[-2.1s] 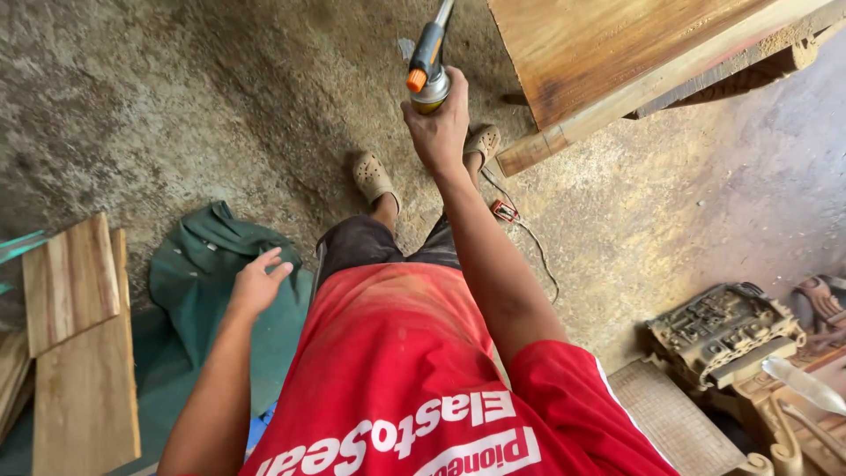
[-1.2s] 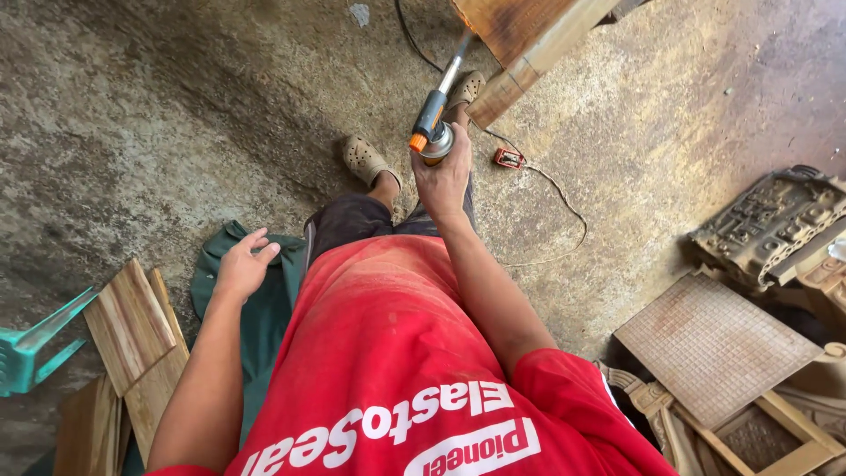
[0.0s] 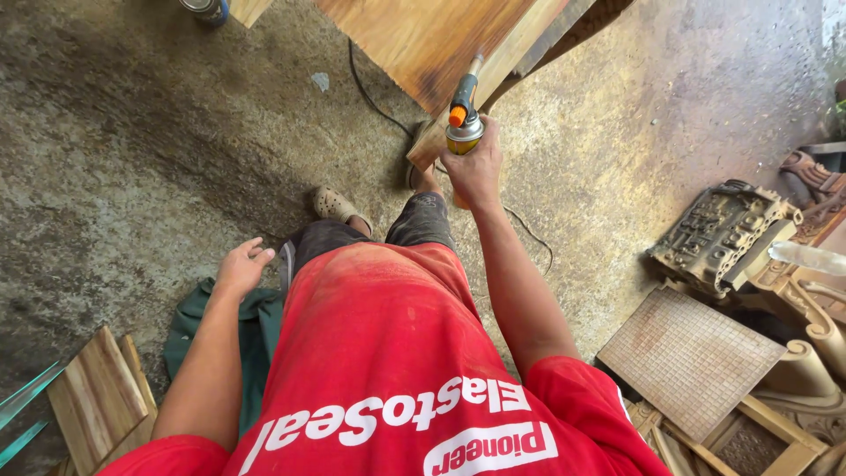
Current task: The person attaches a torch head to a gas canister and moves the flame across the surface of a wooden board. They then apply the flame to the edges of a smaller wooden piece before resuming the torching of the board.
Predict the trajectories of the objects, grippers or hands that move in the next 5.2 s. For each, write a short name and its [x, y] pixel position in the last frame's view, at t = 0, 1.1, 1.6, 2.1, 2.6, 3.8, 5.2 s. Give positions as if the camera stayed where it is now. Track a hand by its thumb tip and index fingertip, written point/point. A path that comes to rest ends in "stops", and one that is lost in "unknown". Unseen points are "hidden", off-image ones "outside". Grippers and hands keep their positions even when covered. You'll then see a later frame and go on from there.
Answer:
yellow gas canister with torch head: [464, 132] [389, 148] [389, 133] [432, 120] [483, 47] [434, 19] [436, 124]
left hand: [271, 251]/[258, 237] [328, 166]/[280, 134] [330, 158]/[285, 116] [320, 153]/[285, 115] [311, 148]/[271, 115] [357, 120]/[310, 82] [396, 207]/[367, 195]
right hand: [446, 145]/[477, 116] [393, 174]/[392, 132] [384, 163]/[396, 119] [429, 150]/[440, 99] [473, 82]/[489, 26] [425, 56]/outside [452, 152]/[435, 103]

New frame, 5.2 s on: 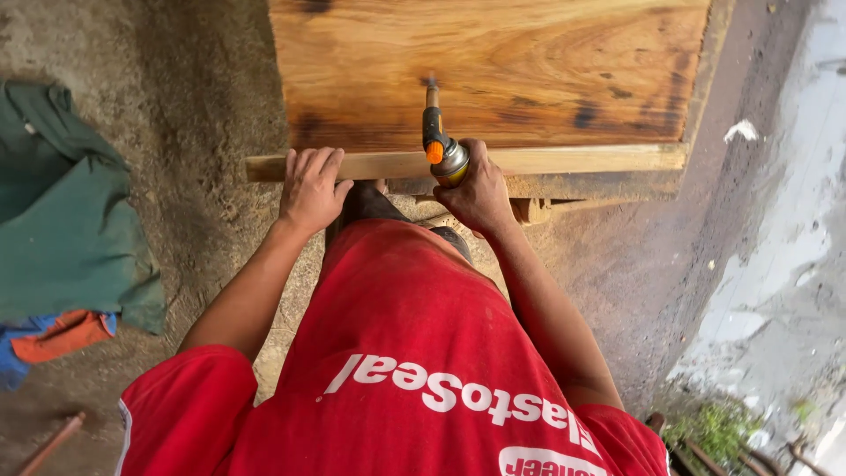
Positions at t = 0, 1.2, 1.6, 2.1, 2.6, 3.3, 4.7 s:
yellow gas canister with torch head: [448, 160] [407, 121] [428, 91] [454, 48] [480, 23] [570, 25] [717, 134]
left hand: [350, 184]/[339, 152] [356, 222]/[331, 190] [363, 201]/[339, 161] [363, 195]/[341, 150] [447, 184]/[460, 122] [451, 170]/[458, 114] [447, 72]/[445, 13]
right hand: [439, 189]/[461, 147] [411, 151]/[422, 107] [427, 124]/[445, 78] [448, 82]/[473, 40] [470, 59]/[499, 17] [542, 54]/[588, 21] [694, 131]/[724, 115]

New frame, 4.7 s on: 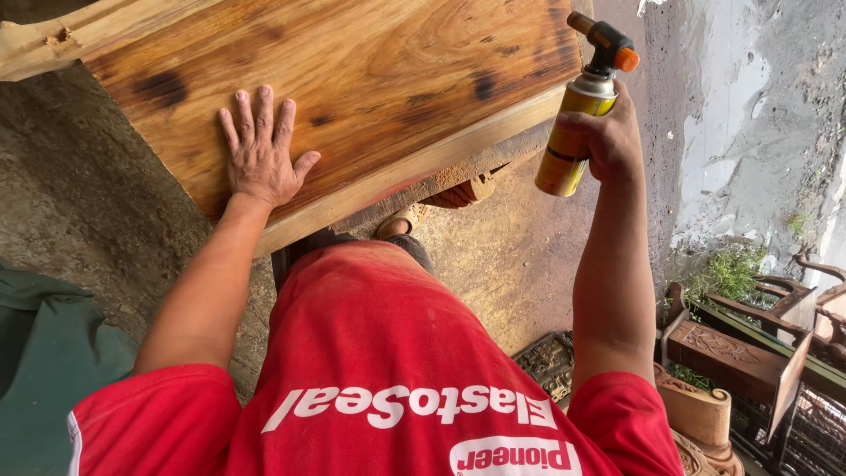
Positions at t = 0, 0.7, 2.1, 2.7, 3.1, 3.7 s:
yellow gas canister with torch head: [584, 108] [539, 122] [425, 169] [451, 216] [462, 188] [500, 134]
large wooden board with edge rails: [344, 82] [344, 82] [344, 82] [344, 82] [297, 142] [245, 100]
left hand: [319, 154]/[289, 99] [313, 151]/[282, 98] [318, 253]/[288, 208] [310, 256]/[279, 217] [318, 235]/[295, 203] [327, 134]/[326, 115]
right hand: [562, 117]/[584, 86] [516, 135]/[538, 95] [406, 190]/[417, 143] [437, 238]/[441, 184] [444, 205]/[455, 156] [477, 148]/[499, 109]

